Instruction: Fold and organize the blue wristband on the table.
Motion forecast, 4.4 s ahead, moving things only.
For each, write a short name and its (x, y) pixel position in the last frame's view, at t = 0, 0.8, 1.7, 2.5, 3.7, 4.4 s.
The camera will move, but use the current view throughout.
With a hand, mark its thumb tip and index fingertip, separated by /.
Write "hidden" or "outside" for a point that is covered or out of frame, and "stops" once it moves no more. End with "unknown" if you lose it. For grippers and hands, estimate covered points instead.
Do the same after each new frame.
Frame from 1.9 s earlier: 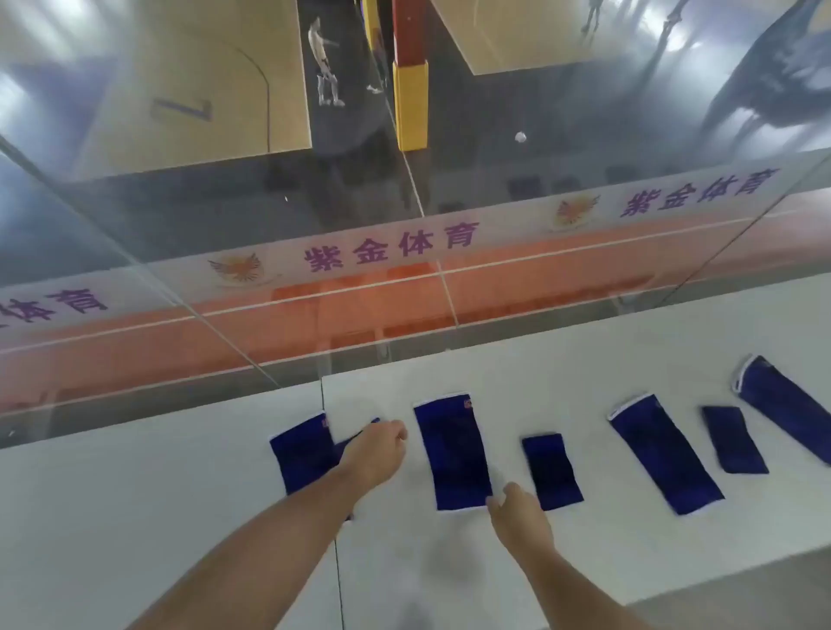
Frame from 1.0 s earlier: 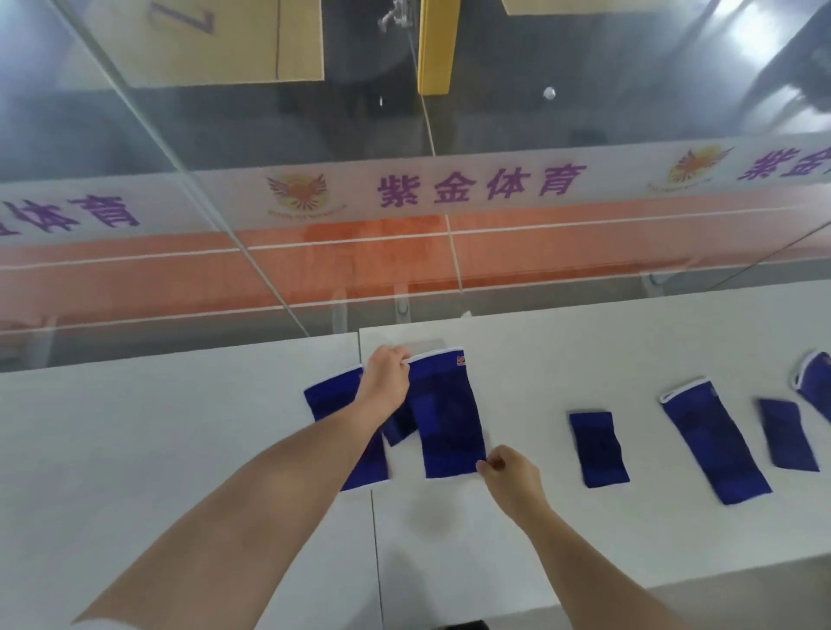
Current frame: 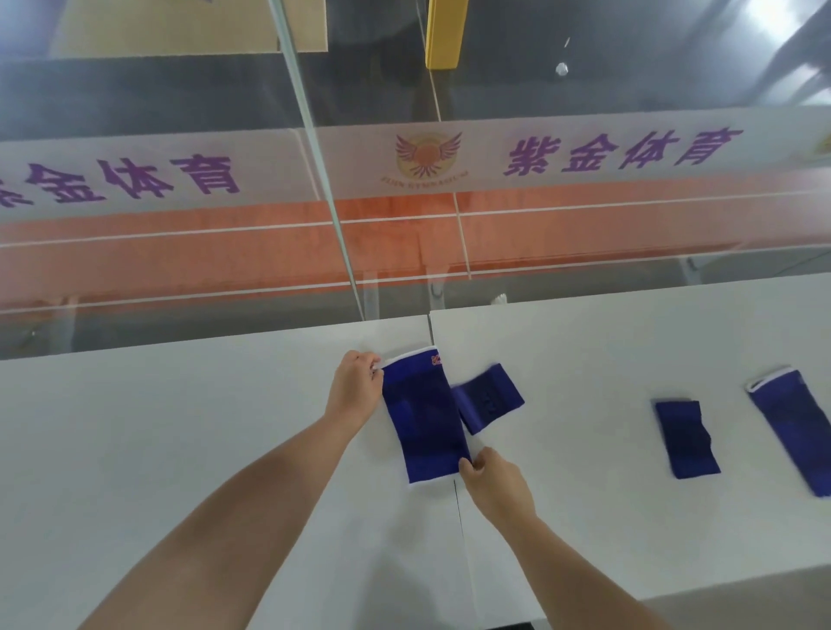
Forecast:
large blue sleeve with white trim: (425, 416) (387, 446) (388, 439) stops
small blue wristband: (488, 397) (488, 397) (539, 465) outside outside outside
left hand: (376, 369)/(377, 362) (352, 395)/(355, 380) (517, 430)/(522, 429) outside/(827, 489) outside outside
right hand: (468, 460)/(476, 475) (424, 489)/(431, 506) (548, 452)/(545, 446) outside outside outside

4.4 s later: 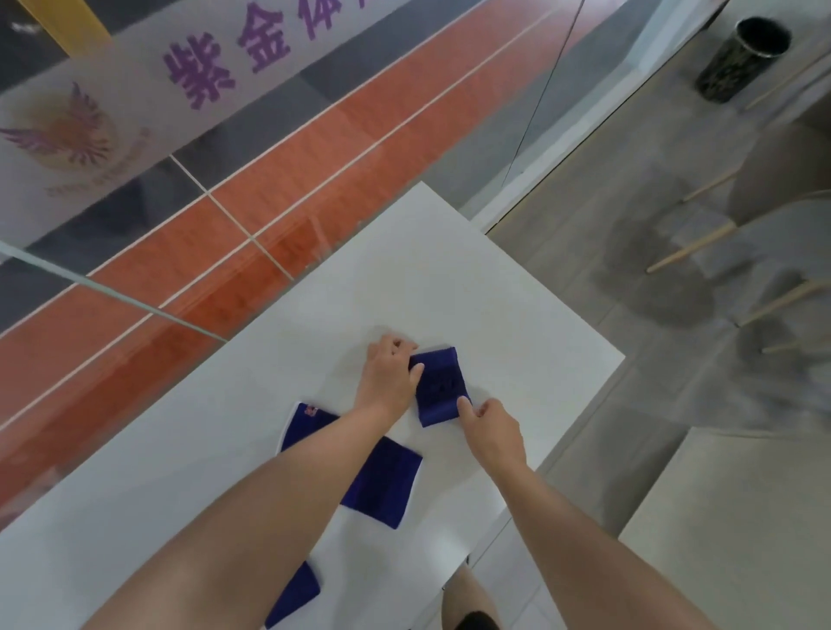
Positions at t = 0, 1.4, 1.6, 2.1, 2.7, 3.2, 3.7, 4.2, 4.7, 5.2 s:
small blue wristband: (440, 386) outside outside hidden outside outside outside stops
left hand: (415, 366)/(412, 351) outside outside unknown
right hand: (463, 401)/(473, 423) outside outside unknown

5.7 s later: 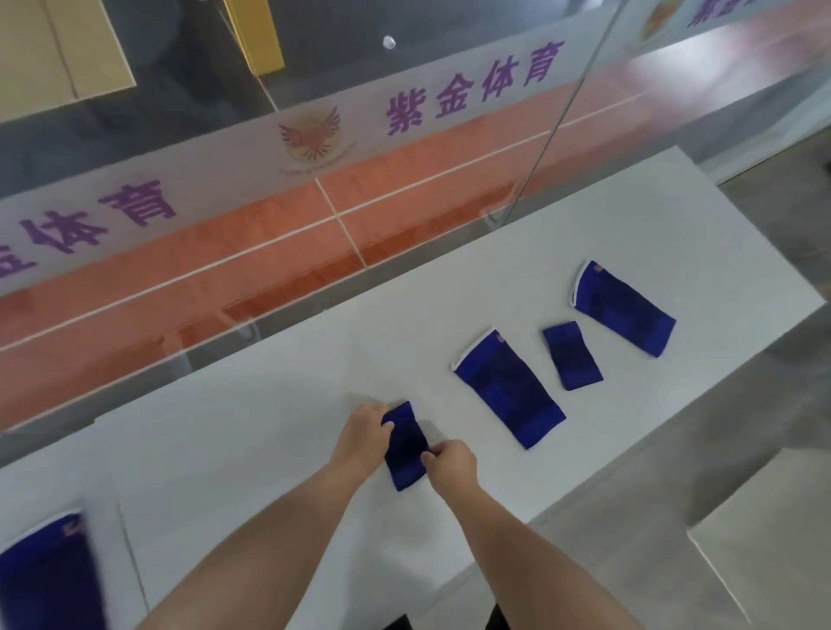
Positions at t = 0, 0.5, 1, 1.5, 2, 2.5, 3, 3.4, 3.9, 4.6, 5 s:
small blue wristband: (405, 446) (537, 377) (581, 354) (569, 361) (565, 373) (471, 432) outside outside outside outside outside
left hand: (384, 422)/(389, 419) (510, 363)/(510, 377) (568, 329)/(562, 340) (560, 333)/(550, 323) (546, 361)/(542, 357) (449, 459)/(460, 481) outside outside outside outside outside
right hand: (429, 459)/(428, 471) (578, 397)/(578, 403) (612, 382)/(615, 390) (596, 369)/(606, 375) (596, 378)/(598, 375) (507, 420)/(532, 424) outside outside outside outside outside

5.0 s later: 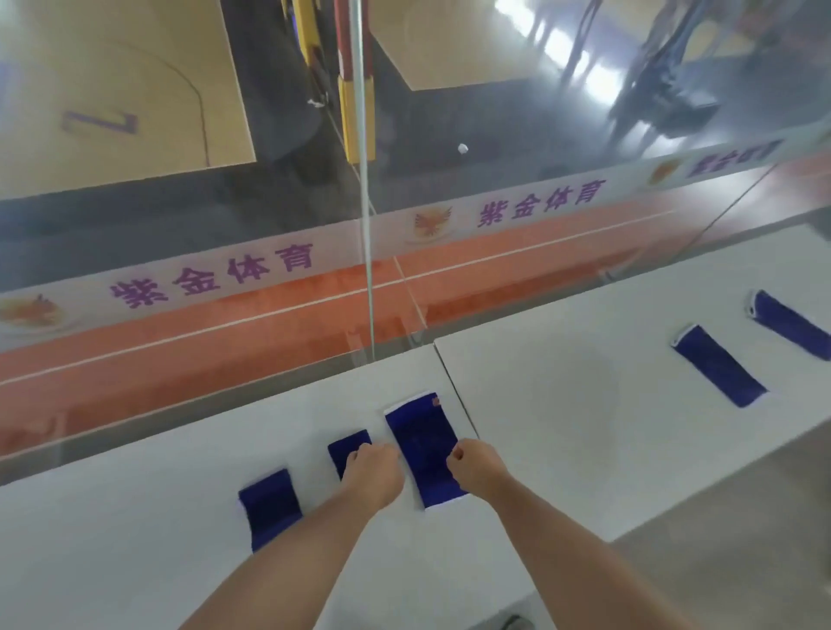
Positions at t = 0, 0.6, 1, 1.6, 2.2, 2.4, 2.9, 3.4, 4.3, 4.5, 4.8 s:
large blue sleeve with white trim: (718, 365) (718, 365) (718, 365) (724, 366) (776, 336) (809, 326) (791, 328) (787, 334) (722, 365) (697, 408) (653, 460)
left hand: (392, 461)/(393, 462) (681, 450)/(669, 466) (791, 419)/(770, 433) (700, 346)/(685, 337) (749, 312)/(750, 318) (783, 301)/(786, 308) (765, 306)/(765, 313) (762, 318)/(758, 316) (730, 395)/(752, 402) (713, 453)/(724, 460) (651, 520)/(666, 529)
right hand: (457, 458)/(458, 469) (728, 466)/(748, 489) outside (773, 384)/(776, 384) (826, 347)/(830, 351) outside outside outside (737, 337)/(749, 337) (715, 370)/(725, 372) (678, 418)/(689, 421)

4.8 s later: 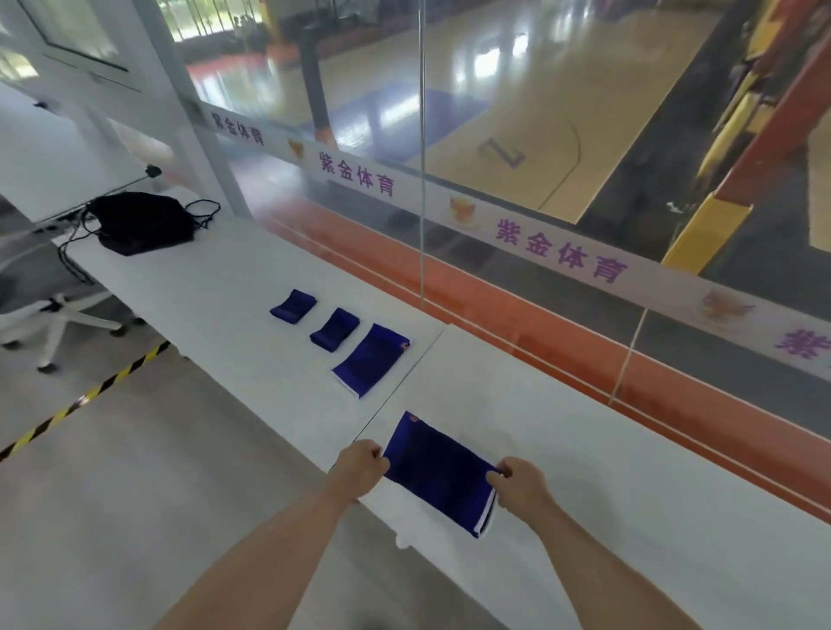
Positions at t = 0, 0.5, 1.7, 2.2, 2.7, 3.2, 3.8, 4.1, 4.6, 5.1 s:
large blue sleeve with white trim: (440, 473) (411, 424) (421, 382) (425, 390) (422, 392) (430, 385) (436, 393) (431, 381) stops
left hand: (377, 465)/(369, 464) (364, 412)/(356, 412) (394, 387)/(401, 381) (382, 407)/(396, 401) (387, 402)/(404, 392) (416, 366)/(415, 367) (422, 386)/(437, 365) (403, 378)/(416, 372) (333, 375)/(348, 370) (340, 375)/(348, 372)
right hand: (494, 480)/(497, 486) (467, 437)/(456, 439) (414, 417)/(422, 417) (404, 447)/(418, 431) (421, 434)/(421, 421) (447, 393)/(443, 395) (436, 405)/(453, 392) (427, 386)/(433, 388) (371, 382)/(371, 391) (362, 390)/(367, 388)

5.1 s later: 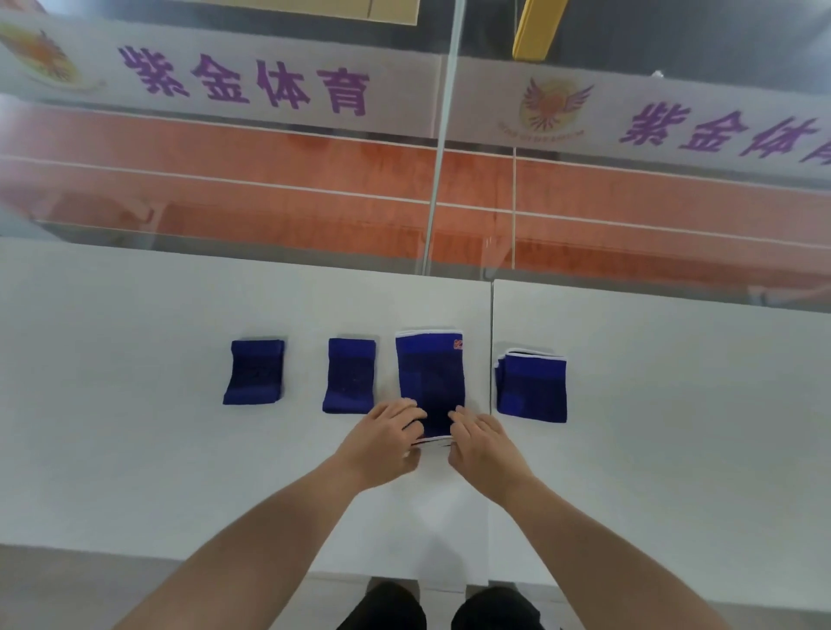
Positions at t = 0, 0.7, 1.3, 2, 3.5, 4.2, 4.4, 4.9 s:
large blue sleeve with white trim: (431, 383) (441, 402) (441, 403) (435, 398) stops
small blue wristband: (255, 372) (255, 372) (255, 372) (255, 372) (255, 372) (260, 368) (254, 375) (260, 405)
small blue wristband: (351, 375) (351, 375) (351, 375) (351, 375) (351, 395) (337, 391) stops
left hand: (419, 450)/(419, 433) (413, 402)/(414, 399) (432, 418)/(429, 381) (341, 409)/(330, 434) (343, 400)/(350, 365) (238, 405)/(240, 391) (229, 400)/(233, 398) (246, 410)/(258, 393)
right hand: (458, 450)/(456, 438) (468, 410)/(473, 417) (477, 421)/(467, 390) (429, 422)/(438, 432) (364, 397)/(373, 410) (302, 420)/(310, 432) (281, 421)/(288, 431) (259, 404)/(270, 395)

